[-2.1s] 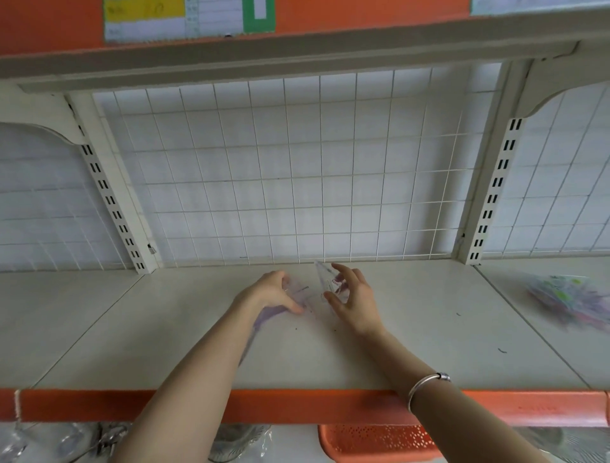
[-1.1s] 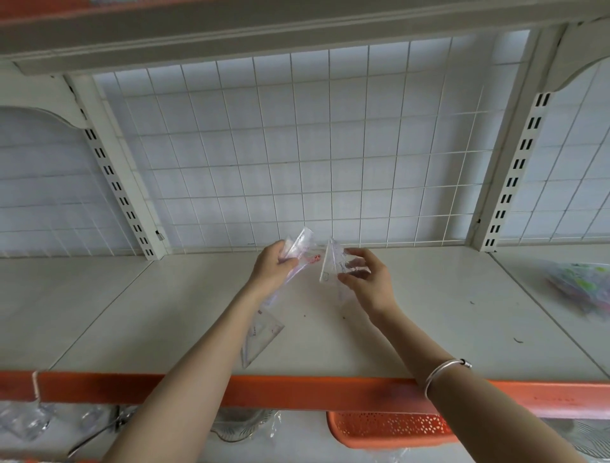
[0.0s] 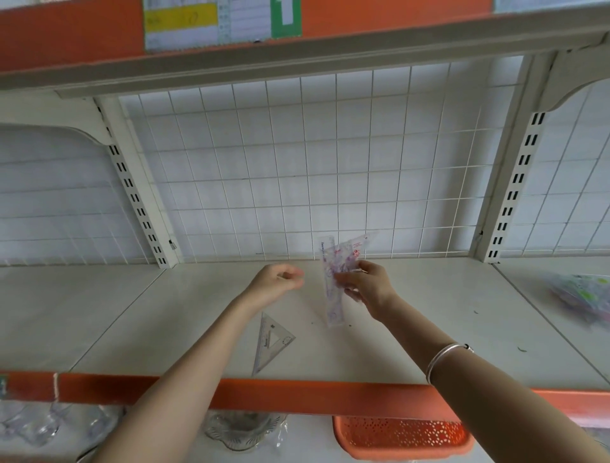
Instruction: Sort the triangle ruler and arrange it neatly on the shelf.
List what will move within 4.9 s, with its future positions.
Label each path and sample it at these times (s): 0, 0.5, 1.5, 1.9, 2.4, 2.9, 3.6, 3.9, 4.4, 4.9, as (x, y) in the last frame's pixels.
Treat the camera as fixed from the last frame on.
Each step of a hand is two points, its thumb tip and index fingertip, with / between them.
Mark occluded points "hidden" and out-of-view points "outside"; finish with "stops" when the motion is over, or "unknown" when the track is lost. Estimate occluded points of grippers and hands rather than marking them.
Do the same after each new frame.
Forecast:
clear purple straight ruler: (333, 283) (324, 291) (361, 294) (457, 305) (582, 289) (580, 281) (571, 266) (566, 265) (557, 273) (598, 278)
clear triangle ruler with red print: (351, 253) (344, 260) (385, 265) (483, 270) (597, 255) (588, 244) (581, 234) (589, 236) (576, 245) outside
small clear triangle ruler: (341, 265) (334, 273) (375, 276) hidden hidden hidden (594, 263) (589, 269) outside hidden
grey-tinted triangle ruler: (272, 341) (268, 344) (338, 308) (484, 303) outside outside hidden hidden hidden hidden
left hand: (303, 281)/(306, 275) (268, 356)/(274, 308) (341, 273)/(347, 277) (460, 292)/(455, 287) (579, 279)/(580, 274) (576, 270)/(573, 266) (569, 261)/(565, 255) (566, 259)/(562, 255) (555, 265)/(547, 264) (595, 268)/(589, 263)
right hand: (334, 281)/(343, 273) (327, 290)/(331, 280) (365, 290)/(367, 283) (468, 297)/(463, 286) outside outside (601, 255)/(598, 263) (598, 267)/(593, 266) outside outside/(604, 263)

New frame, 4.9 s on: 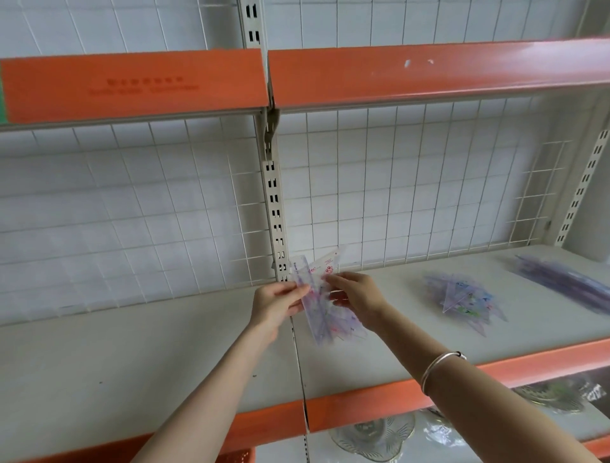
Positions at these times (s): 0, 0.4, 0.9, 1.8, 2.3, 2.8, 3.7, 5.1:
clear purple straight ruler: (312, 299) (315, 296) (311, 292) (303, 293) (315, 290) (308, 291) (324, 300) (367, 285)
clear triangle ruler with red print: (326, 268) (338, 268) (335, 271) (344, 277) (339, 273) (342, 274) (345, 275) (391, 269)
left hand: (309, 291)/(307, 286) (317, 285)/(311, 277) (312, 284)/(303, 277) (297, 285)/(289, 279) (313, 277)/(308, 271) (306, 278)/(302, 273) (321, 291)/(318, 284) (367, 273)/(364, 267)
right hand: (325, 279)/(323, 284) (328, 280)/(324, 281) (338, 277)/(333, 278) (354, 283)/(369, 254) (337, 277)/(335, 278) (344, 283)/(347, 281) (345, 289)/(348, 287) (400, 287)/(410, 255)

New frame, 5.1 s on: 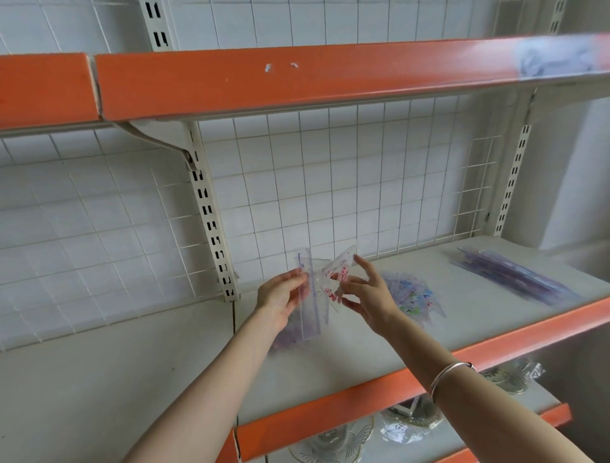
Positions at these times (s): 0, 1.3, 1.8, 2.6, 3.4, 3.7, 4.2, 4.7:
clear purple straight ruler: (307, 293) (387, 277) (421, 264) (507, 265) hidden hidden hidden hidden
clear triangle ruler with red print: (338, 272) (401, 298) (413, 296) stops
stack of purple straight rulers: (515, 277) (515, 277) (515, 277) (515, 277) (500, 275) (501, 274) (489, 266) (489, 269)
left hand: (307, 281)/(304, 274) (382, 275)/(377, 270) (414, 269)/(411, 265) (487, 264)/(486, 258) (489, 277)/(469, 276) (478, 277)/(467, 268) (480, 278)/(466, 279) (510, 282)/(484, 245)
right hand: (340, 292)/(350, 258) (406, 273)/(401, 273) (428, 283)/(429, 265) (519, 263)/(516, 260) (504, 283)/(514, 267) (508, 283)/(516, 268) (505, 278)/(498, 255) (510, 278)/(483, 258)

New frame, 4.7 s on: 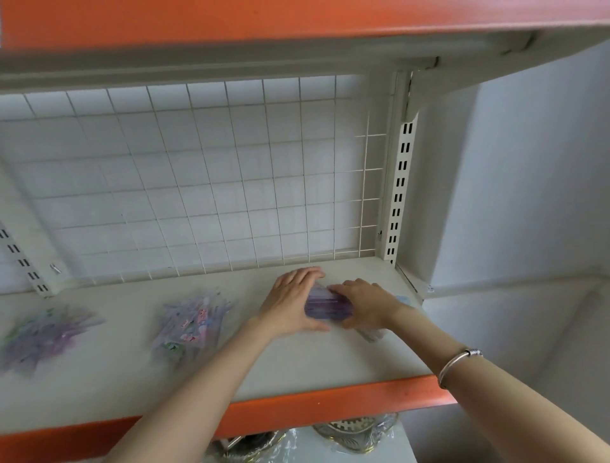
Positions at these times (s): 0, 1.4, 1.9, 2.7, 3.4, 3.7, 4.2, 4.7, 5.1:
left hand: (331, 328)/(325, 274) (312, 329)/(304, 297) (311, 326)/(303, 298) (315, 332)/(308, 295) (314, 321)/(302, 298) (312, 315)/(304, 296) (318, 294)/(308, 285) (319, 301)/(310, 285) (313, 320)/(305, 297)
right hand: (340, 321)/(328, 289) (329, 326)/(326, 304) (329, 322)/(332, 294) (340, 320)/(337, 283) (351, 312)/(346, 291) (352, 309)/(345, 291) (352, 313)/(348, 286) (357, 310)/(353, 287) (345, 305)/(348, 292)

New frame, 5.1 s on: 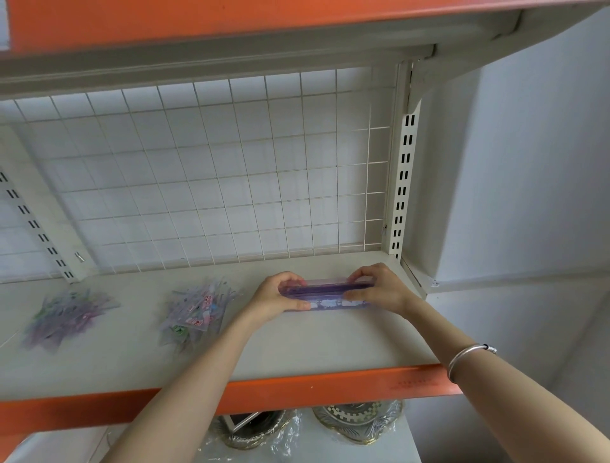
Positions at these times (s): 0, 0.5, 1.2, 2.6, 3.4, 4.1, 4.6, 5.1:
stack of purple straight rulers: (326, 295) (331, 296) (342, 312) (341, 327) stops
clear straight ruler with pink print: hidden (326, 280) (333, 251) (328, 246) (321, 265) (331, 264) (325, 260) (322, 262)
left hand: (312, 309)/(306, 287) (308, 310)/(295, 267) (315, 325)/(323, 304) (330, 240)/(325, 249) (327, 260)/(326, 269) (312, 254)/(309, 251) (301, 249)/(299, 250) (297, 248)/(296, 251)
right hand: (345, 296)/(348, 284) (351, 270)/(349, 272) (360, 250)/(356, 251) (341, 263)/(339, 259) (358, 261)/(344, 233) (362, 276)/(354, 255) (356, 268)/(343, 259) (342, 272)/(338, 261)

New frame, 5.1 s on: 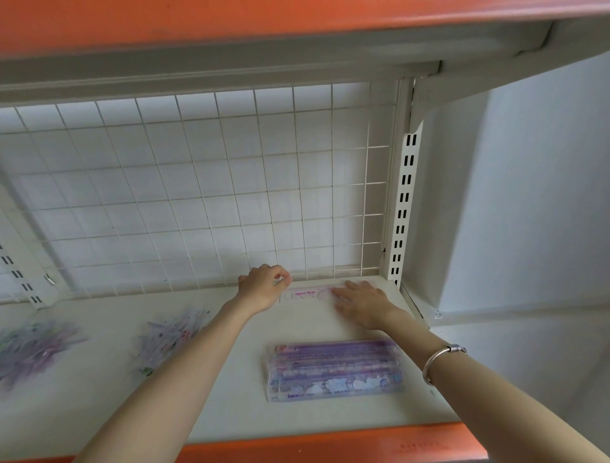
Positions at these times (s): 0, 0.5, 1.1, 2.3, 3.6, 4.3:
stack of purple straight rulers: (335, 370) (335, 370) (335, 370) (320, 367) (342, 378) (348, 375)
left hand: (288, 274)/(287, 276) (284, 277)/(284, 279) (293, 296)/(293, 293) (311, 383)/(298, 366) (323, 403)/(320, 388) (337, 399)/(333, 395)
right hand: (336, 301)/(332, 287) (334, 301)/(332, 284) (332, 320)/(331, 318) (337, 381)/(332, 358) (352, 324)/(345, 327) (353, 330)/(347, 334)

